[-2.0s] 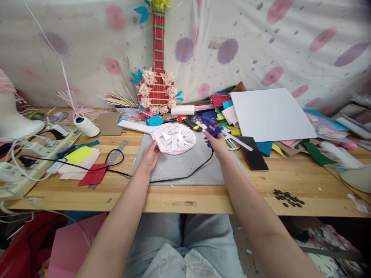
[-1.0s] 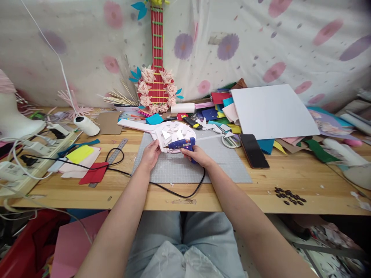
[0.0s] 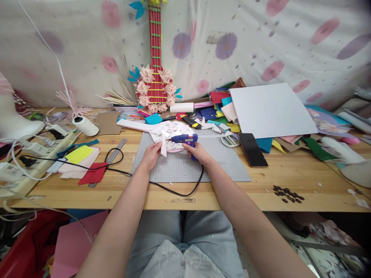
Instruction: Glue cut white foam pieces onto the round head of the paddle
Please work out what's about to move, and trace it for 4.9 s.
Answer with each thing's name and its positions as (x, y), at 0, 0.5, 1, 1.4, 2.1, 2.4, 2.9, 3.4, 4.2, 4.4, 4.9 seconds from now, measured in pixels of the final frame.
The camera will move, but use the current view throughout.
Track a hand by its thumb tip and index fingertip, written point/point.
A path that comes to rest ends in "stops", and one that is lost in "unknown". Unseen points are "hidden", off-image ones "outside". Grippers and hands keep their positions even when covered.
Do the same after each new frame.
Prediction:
blue hot glue gun: (185, 139) (184, 142) (184, 143) (184, 143) (201, 133) (205, 131) stops
white foam strip: (164, 147) (161, 143) (160, 140) (159, 140) (145, 134) (161, 133) (166, 135) stops
left hand: (164, 141)/(165, 142) (160, 140)/(161, 139) (158, 139)/(160, 139) (158, 139)/(159, 139) (142, 131)/(144, 130) (162, 133)/(162, 128) (164, 138)/(166, 134) (164, 138)/(166, 135) (174, 144)/(171, 136) stops
right hand: (181, 144)/(187, 148) (181, 149)/(189, 153) (180, 151)/(186, 154) (180, 151)/(184, 154) (198, 136)/(196, 141) stops

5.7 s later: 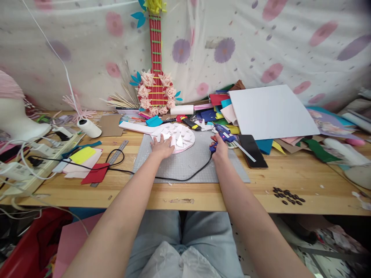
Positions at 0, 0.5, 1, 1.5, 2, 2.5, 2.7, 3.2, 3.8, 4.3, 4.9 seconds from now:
blue hot glue gun: (223, 134) (215, 134) (224, 129) (221, 129) (228, 131) (190, 133) (181, 137) (196, 138) (193, 142) stops
white foam strip: hidden hidden hidden hidden hidden (174, 141) (167, 141) (164, 142) (165, 142) (165, 141) (173, 146)
right hand: (216, 133)/(217, 136) (207, 138)/(209, 138) (215, 134)/(218, 134) (217, 134)/(220, 133) (222, 134)/(224, 134) (180, 142)/(182, 140) (174, 146)/(176, 144) (192, 142)/(193, 147) (189, 146)/(194, 152) stops

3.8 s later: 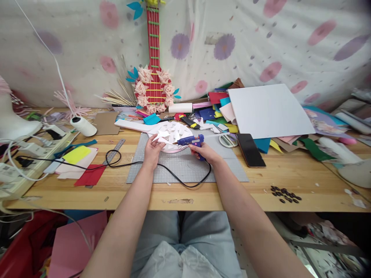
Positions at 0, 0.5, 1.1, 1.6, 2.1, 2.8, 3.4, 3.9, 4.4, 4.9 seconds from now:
blue hot glue gun: (192, 141) (191, 142) (192, 139) (191, 142) (212, 131) (208, 133) (209, 132) (226, 131) (217, 121) (224, 124)
white foam strip: (163, 141) (164, 140) (171, 145) (166, 141) (178, 136) (179, 138) (179, 141) stops
left hand: (165, 143)/(157, 135) (166, 143)/(160, 134) (172, 146)/(168, 136) (167, 143)/(163, 134) (177, 138)/(179, 132) (178, 142)/(181, 138) (176, 143)/(181, 141) (173, 137)/(176, 132) (143, 138)/(144, 134) (154, 137)/(153, 134)
right hand: (188, 145)/(192, 151) (187, 146)/(191, 151) (188, 145)/(194, 151) (188, 146)/(194, 152) (205, 131)/(205, 138) (201, 133)/(202, 139) (202, 131)/(203, 137) (214, 132)/(219, 133) (208, 121)/(212, 122) (212, 126)/(217, 125)

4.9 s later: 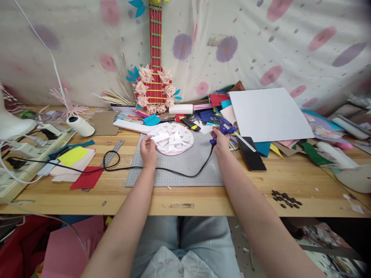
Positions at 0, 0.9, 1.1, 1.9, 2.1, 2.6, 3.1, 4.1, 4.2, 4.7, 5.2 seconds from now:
blue hot glue gun: (225, 127) (191, 137) (195, 139) (187, 145) (188, 144) (193, 140) (190, 143) (204, 135) stops
white foam strip: hidden (171, 148) (162, 143) (162, 142) (163, 141) (168, 147) (167, 146) (157, 121) (159, 122) (165, 125) (161, 128)
left hand: (154, 139)/(153, 136) (170, 147)/(174, 146) (161, 142)/(163, 140) (159, 140)/(162, 138) (161, 141)/(164, 139) (167, 145)/(170, 143) (167, 145)/(169, 143) (156, 128)/(158, 125) (156, 127)/(159, 125) (159, 131)/(165, 131) (158, 126)/(160, 121)
right hand: (213, 129)/(218, 128) (183, 144)/(183, 141) (186, 146)/(187, 146) (182, 152)/(187, 155) (183, 151)/(188, 154) (187, 144)/(191, 150) (185, 149)/(192, 155) (201, 134)/(199, 141) stops

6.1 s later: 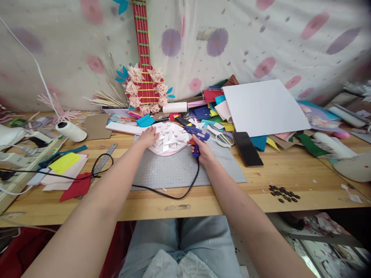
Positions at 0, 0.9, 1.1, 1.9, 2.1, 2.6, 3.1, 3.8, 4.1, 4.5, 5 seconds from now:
blue hot glue gun: (198, 134) (201, 132) (199, 131) (204, 129) (205, 128) (184, 135) (190, 136) (186, 143) stops
white round-headed paddle: (167, 139) (163, 140) (159, 143) stops
white foam strip: hidden hidden hidden hidden hidden (168, 144) (158, 142) (157, 144) (160, 144) (165, 148) (163, 146)
left hand: (158, 133)/(156, 128) (155, 129)/(153, 123) (157, 127)/(157, 122) (159, 147)/(160, 140) (164, 147)/(162, 141) (170, 147)/(169, 143) (160, 143)/(160, 144) (154, 142)/(155, 142) (156, 142)/(157, 142) (163, 144)/(164, 145) (162, 143)/(162, 146)
right hand: (192, 134)/(192, 140) (198, 129)/(195, 134) (196, 131)/(193, 135) unknown

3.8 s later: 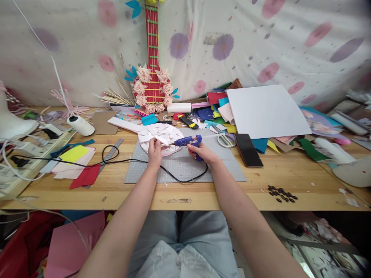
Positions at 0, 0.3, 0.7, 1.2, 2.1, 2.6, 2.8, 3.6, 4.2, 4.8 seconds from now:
blue hot glue gun: (190, 141) (191, 140) (191, 139) (190, 141) (199, 134) (199, 134) (200, 134) (202, 134) (222, 133) (215, 129)
white round-headed paddle: (161, 140) (161, 140) (161, 140) (161, 140) (161, 140) (161, 140) (161, 140) (161, 140) (162, 139) (152, 137)
white foam strip: (162, 141) (164, 141) (169, 145) (167, 143) (151, 143) stops
left hand: (159, 139)/(160, 139) (161, 139)/(162, 139) (168, 141)/(169, 142) (166, 140)/(167, 143) (152, 140)/(152, 140) (153, 142)/(153, 142) (144, 138)/(146, 139) (147, 146)/(148, 146) (173, 145)/(175, 138) (163, 149)/(171, 136)
right hand: (187, 145)/(190, 151) (187, 144)/(191, 150) (187, 143)/(191, 149) (186, 145)/(190, 150) (196, 135)/(195, 143) (195, 136)/(194, 143) (196, 135)/(195, 142) (197, 134)/(197, 141) (212, 134)/(216, 136) (209, 125)/(213, 126)

